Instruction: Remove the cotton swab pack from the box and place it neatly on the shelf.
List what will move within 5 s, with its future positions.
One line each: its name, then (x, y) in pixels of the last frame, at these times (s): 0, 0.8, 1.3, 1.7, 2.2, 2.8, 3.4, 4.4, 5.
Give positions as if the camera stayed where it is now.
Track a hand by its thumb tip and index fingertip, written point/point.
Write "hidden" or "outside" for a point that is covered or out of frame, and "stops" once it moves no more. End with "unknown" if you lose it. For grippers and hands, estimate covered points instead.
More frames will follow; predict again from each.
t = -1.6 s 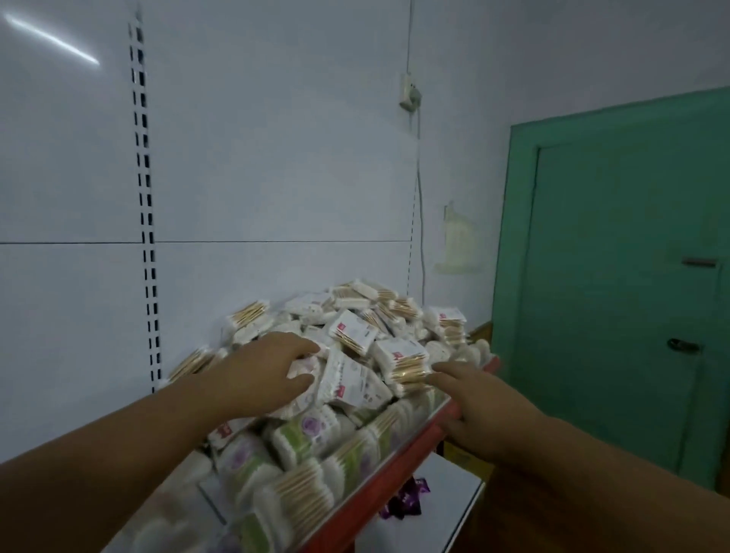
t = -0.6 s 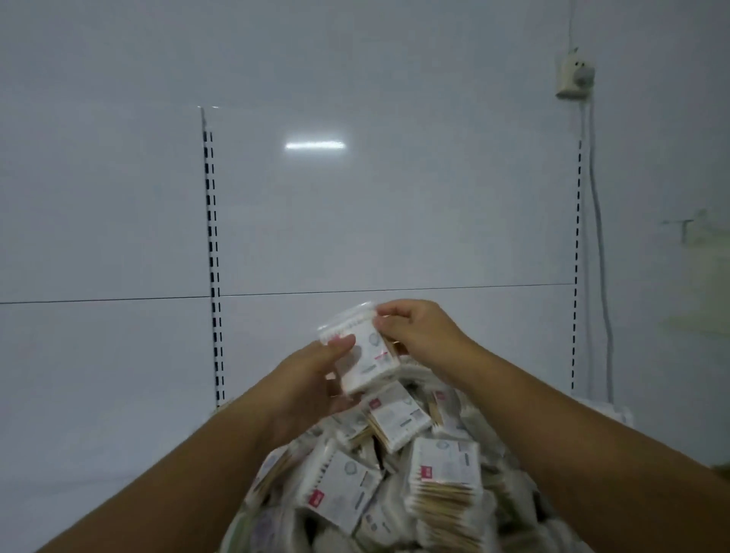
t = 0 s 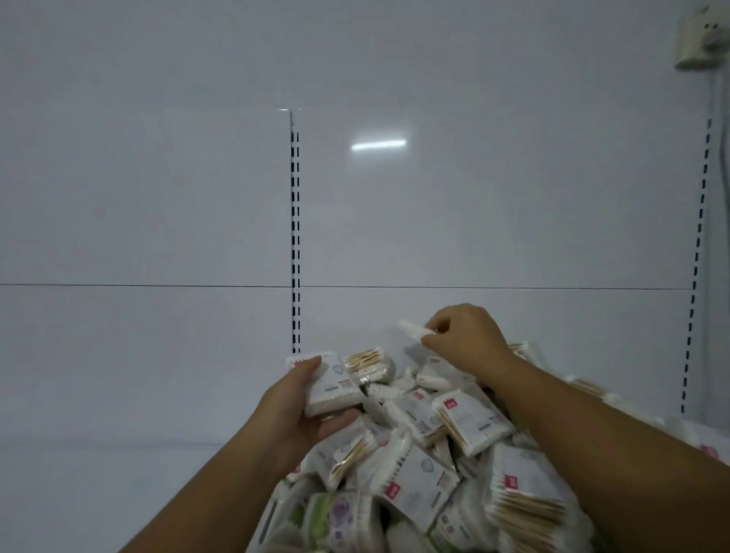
cotton swab pack with pink logo: (471, 420) (431, 365) (19, 507) outside outside outside outside stops
cotton swab pack with pink logo: (326, 384) (297, 404) outside outside outside outside outside outside outside
cotton swab pack with pink logo: (417, 333) (347, 402) outside outside outside outside outside outside outside
left hand: (325, 362)/(338, 370) (338, 414)/(346, 392) outside/(37, 484) outside outside outside outside outside outside
right hand: (425, 334)/(424, 331) (423, 373)/(429, 364) outside outside outside outside outside outside outside

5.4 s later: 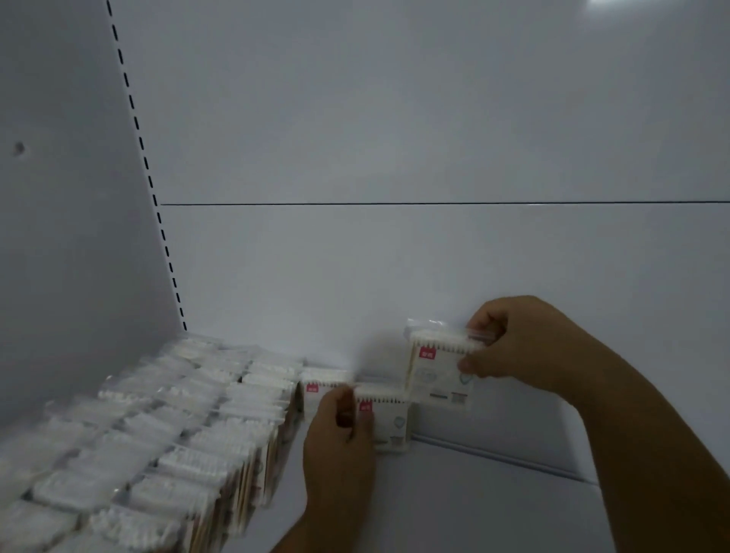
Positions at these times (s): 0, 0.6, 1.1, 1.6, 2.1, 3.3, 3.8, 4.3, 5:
cotton swab pack with pink logo: (441, 367) (439, 426) (446, 425) (443, 421) (452, 419) stops
left hand: (366, 407)/(361, 393) (372, 420)/(343, 403) (378, 419)/(330, 387) (376, 425)/(319, 391) (364, 417)/(365, 436) unknown
right hand: (458, 370)/(467, 344) (457, 415)/(465, 403) (454, 402)/(462, 394) (462, 405)/(464, 397) (614, 498)/(616, 445) unknown

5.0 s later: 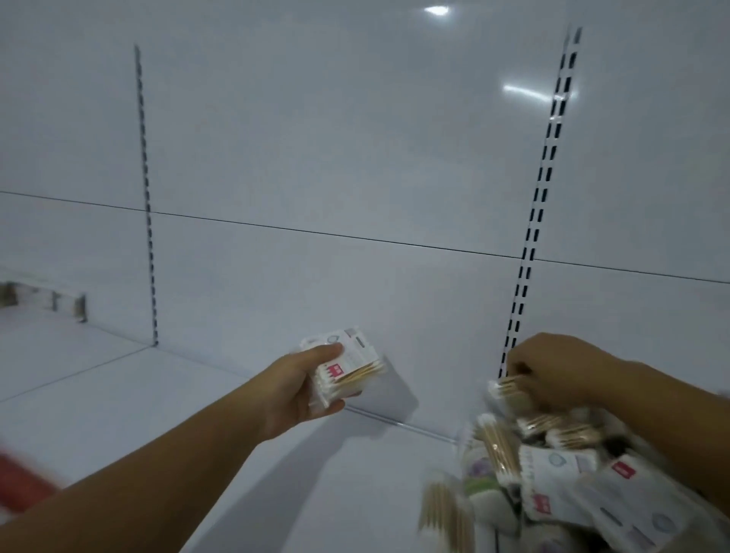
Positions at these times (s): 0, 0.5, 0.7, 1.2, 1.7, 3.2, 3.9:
cotton swab pack with pink logo: (510, 396) (101, 380) outside outside (7, 303) outside outside
cotton swab pack with pink logo: (344, 359) (43, 417) outside outside outside (59, 277) (48, 302)
cotton swab pack with pink logo: (333, 391) (43, 455) outside outside outside outside (31, 300)
left hand: (343, 352)/(351, 355) (30, 406)/(88, 412) outside outside outside outside/(8, 295) (33, 287)/(54, 283)
right hand: (517, 370)/(518, 375) (132, 347)/(171, 367) (0, 378)/outside (15, 318)/(19, 318) (39, 326)/(46, 318) (65, 278)/(66, 278) (57, 301)/(66, 288)

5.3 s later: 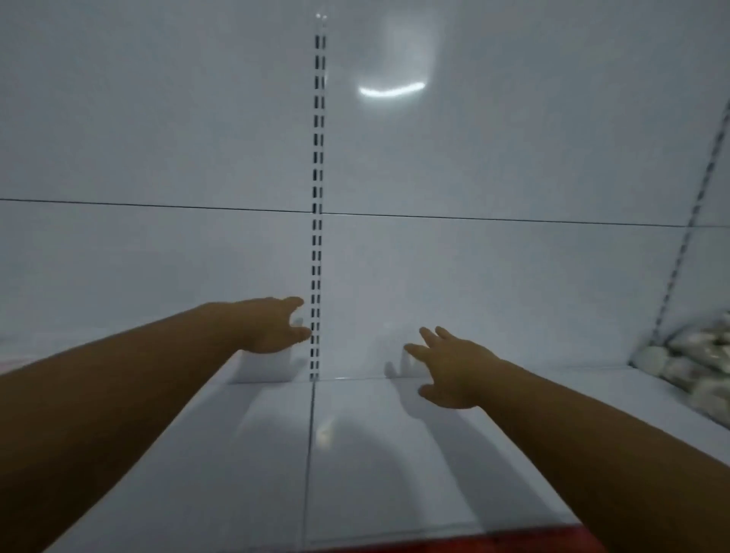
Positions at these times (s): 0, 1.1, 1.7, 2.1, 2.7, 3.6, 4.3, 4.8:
cotton swab pack with pink logo: hidden outside outside outside outside outside outside (535, 527)
left hand: (312, 324)/(302, 295) outside outside outside outside outside outside/(705, 415) outside/(474, 523)
right hand: (414, 383)/(400, 333) outside outside outside outside outside outside outside/(477, 521)

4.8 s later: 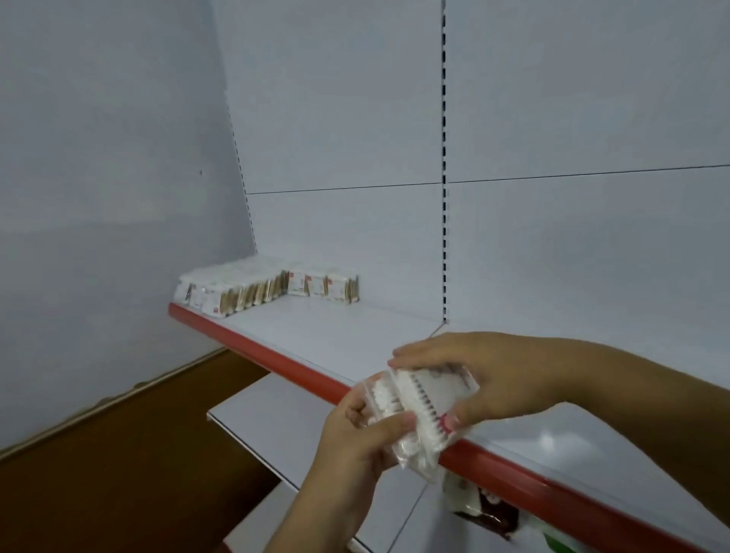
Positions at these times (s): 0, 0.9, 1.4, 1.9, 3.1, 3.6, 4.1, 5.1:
cotton swab pack with pink logo: (438, 399) (291, 284) (286, 281) (286, 281) (286, 281) (286, 281) hidden hidden
cotton swab pack with pink logo: (394, 413) (241, 280) (268, 288) (303, 267) (298, 266) (298, 266) (310, 280) (290, 283)
cotton swab pack with pink logo: (401, 447) (244, 297) (265, 302) (291, 309) (279, 290) (319, 257) (328, 261) (313, 285)
left hand: (419, 434)/(411, 385) (238, 288)/(246, 274) (267, 289)/(274, 284) (289, 298)/(293, 292) (268, 277)/(291, 285) (310, 297)/(315, 273) (314, 281)/(322, 269) (289, 289)/(309, 267)
right hand: (434, 421)/(378, 359) (287, 287)/(295, 275) (268, 270)/(275, 269) (314, 257)/(307, 252) (274, 288)/(275, 278) (323, 256)/(325, 249) (336, 258)/(336, 251) (322, 300)/(323, 280)

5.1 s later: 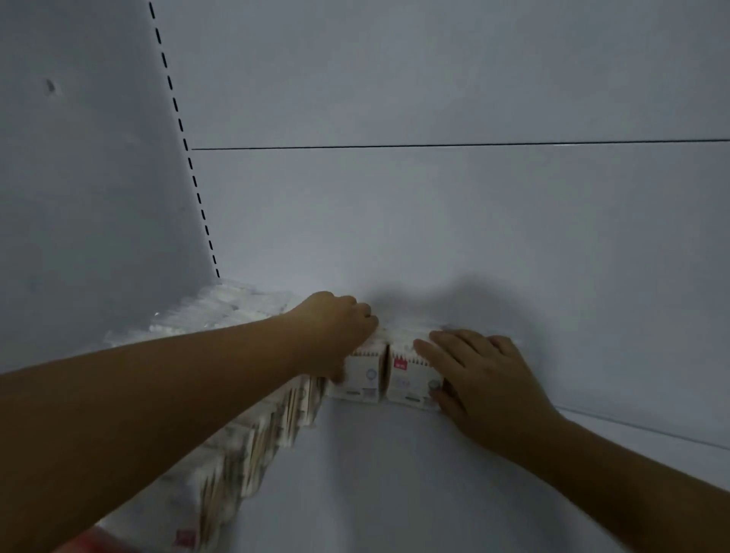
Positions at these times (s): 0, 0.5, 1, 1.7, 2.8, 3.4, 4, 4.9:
left hand: (341, 377)/(370, 317) (346, 381)/(382, 304) outside unknown
right hand: (442, 406)/(430, 357) (429, 388)/(431, 317) outside unknown

